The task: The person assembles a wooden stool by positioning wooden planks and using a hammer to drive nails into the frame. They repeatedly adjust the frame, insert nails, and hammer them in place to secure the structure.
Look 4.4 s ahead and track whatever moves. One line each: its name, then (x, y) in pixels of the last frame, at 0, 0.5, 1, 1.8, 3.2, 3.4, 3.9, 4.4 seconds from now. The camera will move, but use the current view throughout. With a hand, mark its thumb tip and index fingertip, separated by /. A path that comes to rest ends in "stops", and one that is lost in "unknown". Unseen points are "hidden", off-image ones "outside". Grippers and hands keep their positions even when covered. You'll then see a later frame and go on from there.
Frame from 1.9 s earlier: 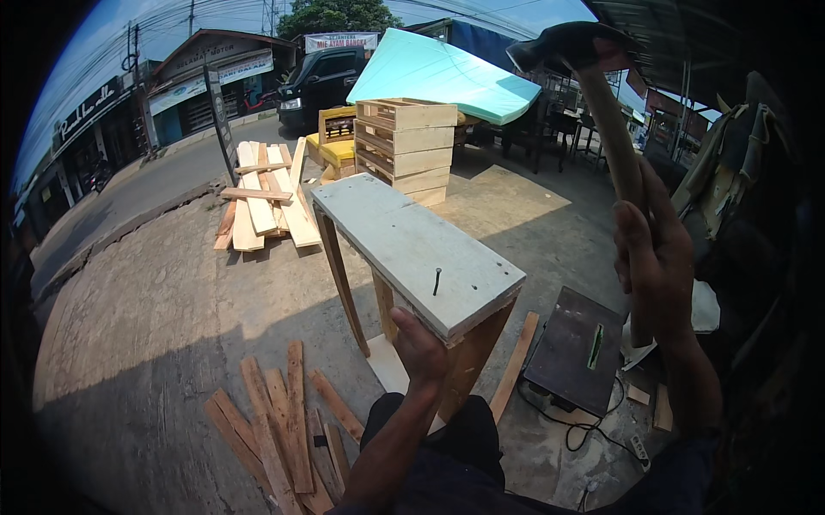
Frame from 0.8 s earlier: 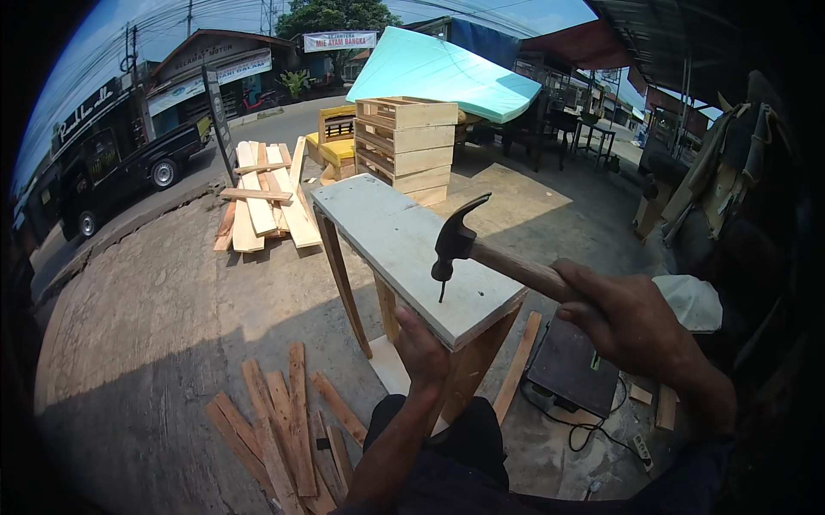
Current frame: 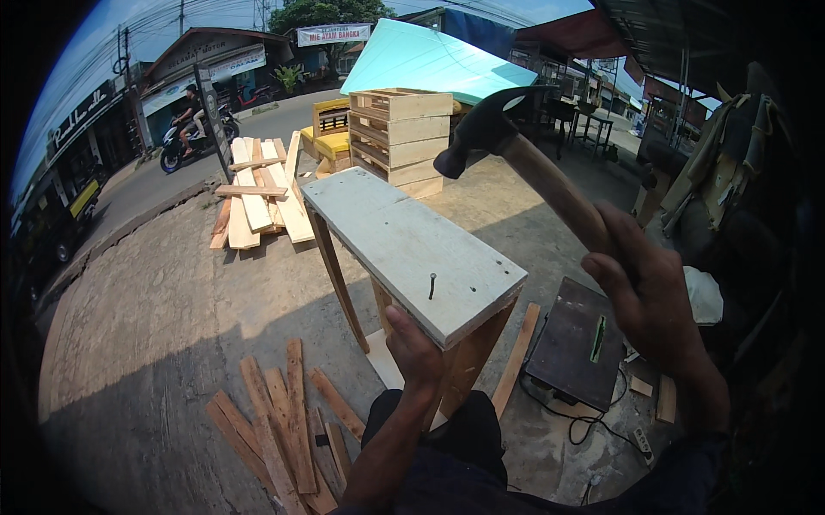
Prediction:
claw hammer: (548, 183) (565, 152) (498, 282) (631, 100) (514, 247) (631, 127) (497, 313) (603, 176)
right hand: (580, 299)/(572, 244) (598, 267)/(596, 212) (567, 296)/(559, 236) (574, 302)/(570, 244) (583, 329)/(583, 274) (591, 293)/(599, 239) (579, 324)/(584, 283) (563, 328)/(581, 305)

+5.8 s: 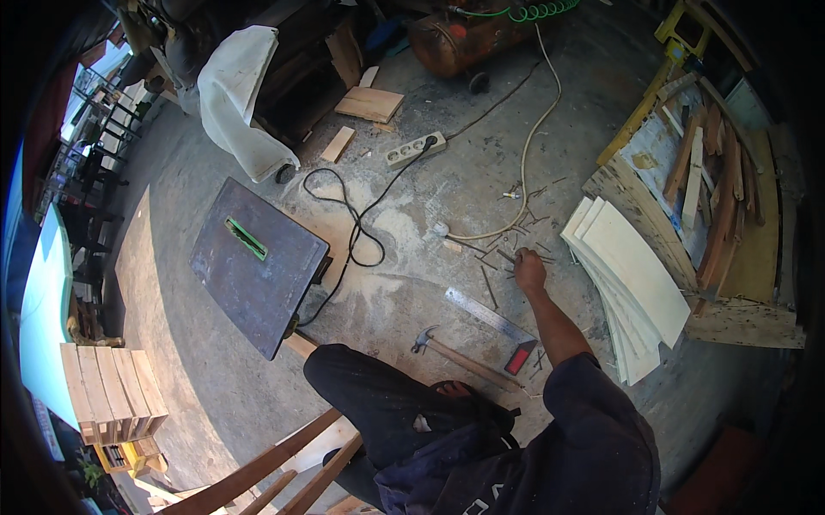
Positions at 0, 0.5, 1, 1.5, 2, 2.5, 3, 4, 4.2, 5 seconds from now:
claw hammer: (464, 360) (464, 360) (464, 360) (464, 360) (461, 339) (452, 336) (225, 417) hidden hidden hidden
wooden frame with white end boards: (264, 479) (264, 479) (264, 479) (264, 479) (264, 479) (264, 479) (264, 479) (264, 479) (264, 479) (208, 451)
left hand: outside outside (349, 499)/(317, 483) outside outside unknown
right hand: (518, 258)/(517, 253) (502, 252)/(502, 246) (343, 484)/(331, 471) (365, 361)/(359, 348) (486, 335)/(489, 317) (466, 343)/(464, 331) (277, 400)/(249, 370) unknown

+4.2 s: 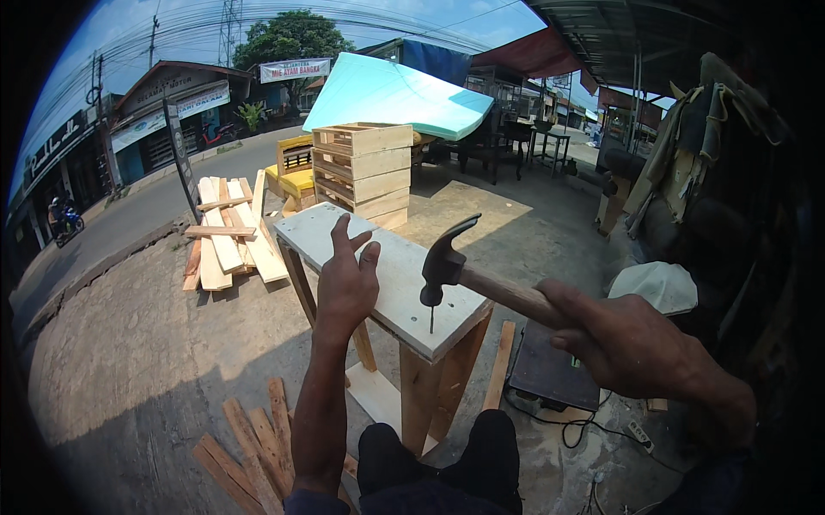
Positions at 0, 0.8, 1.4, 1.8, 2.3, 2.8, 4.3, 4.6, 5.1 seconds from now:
claw hammer: (509, 296) (599, 199) (532, 315) (626, 180) (526, 351) outside hidden hidden hidden
long wooden plank: (315, 436) (315, 436) (315, 436) (315, 436) (315, 436) (315, 436) (315, 436) (353, 469) (342, 433)
left hand: (376, 249)/(354, 229) (397, 268)/(374, 241) (396, 268)/(378, 248) (398, 268)/(382, 249) (384, 264)/(368, 248) (362, 334)/(386, 316) (384, 467)/(393, 476) (373, 473)/(349, 484) (358, 440)/(344, 445)
right hand: (575, 327)/(563, 272) (631, 282)/(624, 233) (566, 344)/(574, 294) (566, 352)/(569, 302) (571, 399)/(575, 363) outside (472, 284)/(469, 264) (466, 249)/(474, 218) (459, 309)/(451, 251)

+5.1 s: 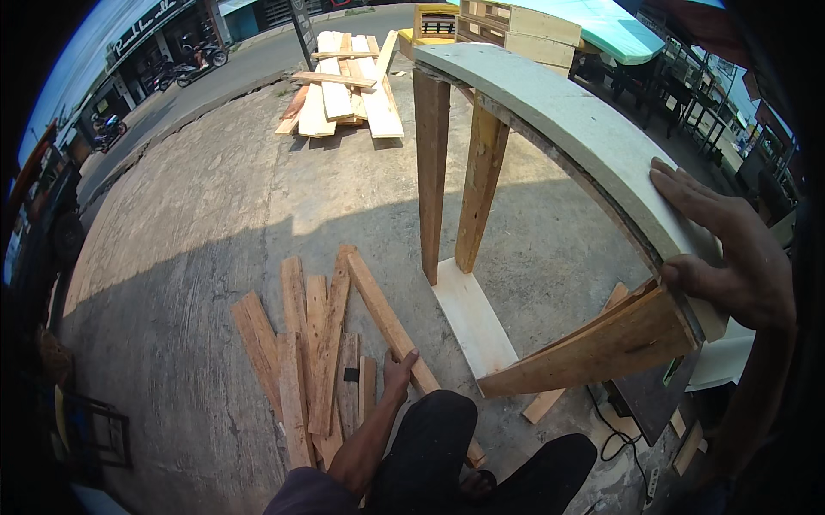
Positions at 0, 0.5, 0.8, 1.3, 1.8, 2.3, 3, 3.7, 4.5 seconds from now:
wooden frame with white end boards: (548, 232) (525, 233) (525, 228) (528, 231) (551, 220) (571, 211) (535, 226) stops
long wooden plank: (402, 345) (327, 296) (396, 370) stops
wooden plank with nail holes: (330, 345) (330, 345) (325, 325) (329, 336) (301, 280) (261, 355) (391, 311) (566, 336) (569, 333)
left hand: (416, 351)/(398, 348) (381, 322)/(346, 305) (351, 373)/(327, 357) (335, 378)/(332, 372) (382, 415)/(367, 354) (455, 417)/(435, 388) (479, 389)/(450, 361) (482, 345)/(472, 306) (550, 217)/(549, 209)
right hand: (665, 283)/(671, 183) (667, 283)/(643, 180) (667, 280)/(648, 176) (672, 280)/(639, 170) (685, 251)/(655, 160) (684, 281)/(667, 196) (670, 301)/(675, 222) (526, 331)/(544, 300) (521, 317)/(542, 274)

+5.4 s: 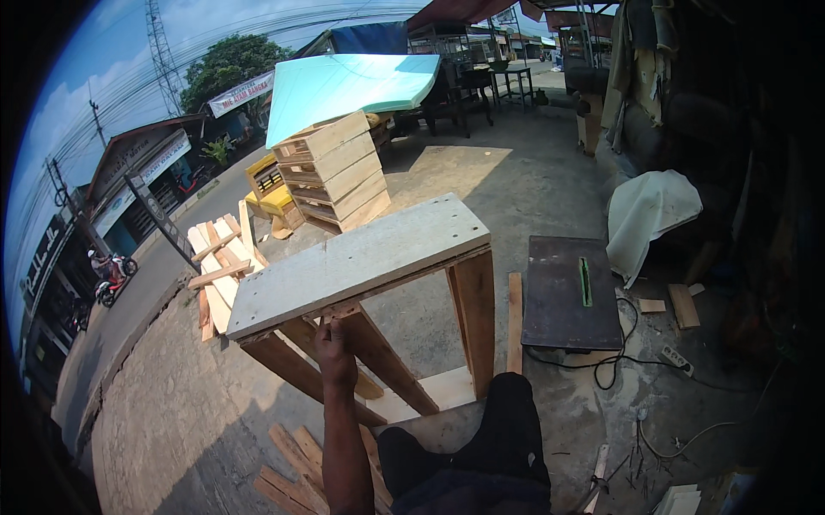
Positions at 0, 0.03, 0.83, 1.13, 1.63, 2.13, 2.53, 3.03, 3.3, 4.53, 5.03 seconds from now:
claw hammer: hidden hidden (640, 270) (631, 291) (570, 297) (574, 331) (561, 356) (519, 316) (488, 327) (433, 283) (540, 268)
wooden plank with nail holes: (380, 358) (380, 358) (326, 401) (330, 403) (345, 403) (380, 388) (401, 341) (402, 340) (404, 341) (418, 339) (419, 337)
left hand: (331, 318)/(345, 314) (330, 319)/(344, 315) (220, 355)/(241, 340) (225, 358)/(247, 342) (242, 359)/(260, 341) (294, 368)/(320, 360) (345, 308)/(357, 315) (349, 301)/(357, 306) (351, 300)/(356, 304) (382, 314)/(374, 306) (384, 309)/(376, 307)
right hand: (565, 490)/(577, 491) (565, 489)/(577, 491) (670, 243)/(657, 244) (640, 269)/(622, 270) (573, 282)/(563, 292) (569, 329)/(565, 337) (550, 357)/(551, 361) (509, 360)/(514, 347) (480, 370)/(488, 354) (457, 322)/(465, 295) (455, 315)/(474, 292)

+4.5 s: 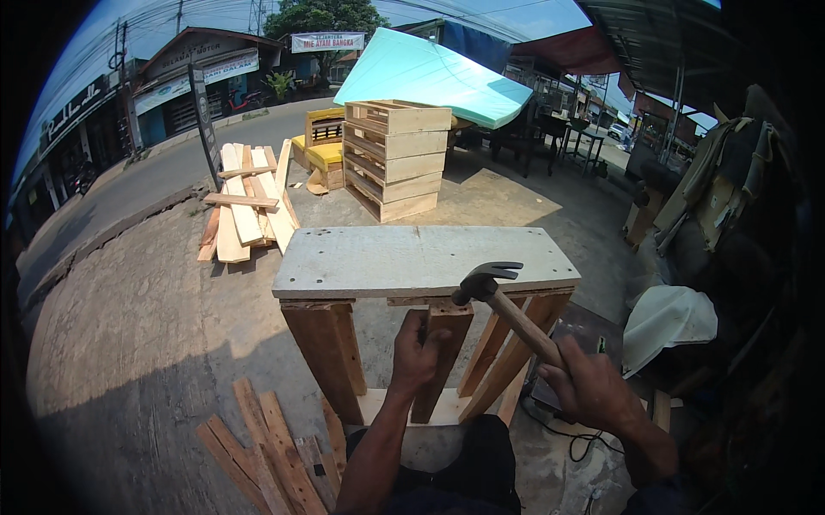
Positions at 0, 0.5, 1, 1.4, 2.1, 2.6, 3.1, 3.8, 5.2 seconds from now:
claw hammer: (522, 324) (626, 350) (493, 365) (478, 357) (477, 359) (480, 384) outside outside outside
wooden plank with nail holes: (441, 360) (441, 359) (436, 360) (430, 361) (422, 360) (411, 355) (382, 354) (382, 354) (403, 385)
left hand: (444, 331)/(438, 320) (446, 327)/(437, 321) (441, 326)/(431, 318) (438, 332)/(427, 320) (428, 323)/(422, 311) (422, 321)/(419, 307) (388, 272)/(377, 258) (382, 329)/(362, 319) (440, 437)/(434, 426)
right hand: (545, 373)/(560, 350) (551, 366)/(573, 351) (511, 380)/(521, 371) (492, 378)/(503, 367) (484, 378)/(496, 367) (483, 405)/(498, 395) outside outside outside

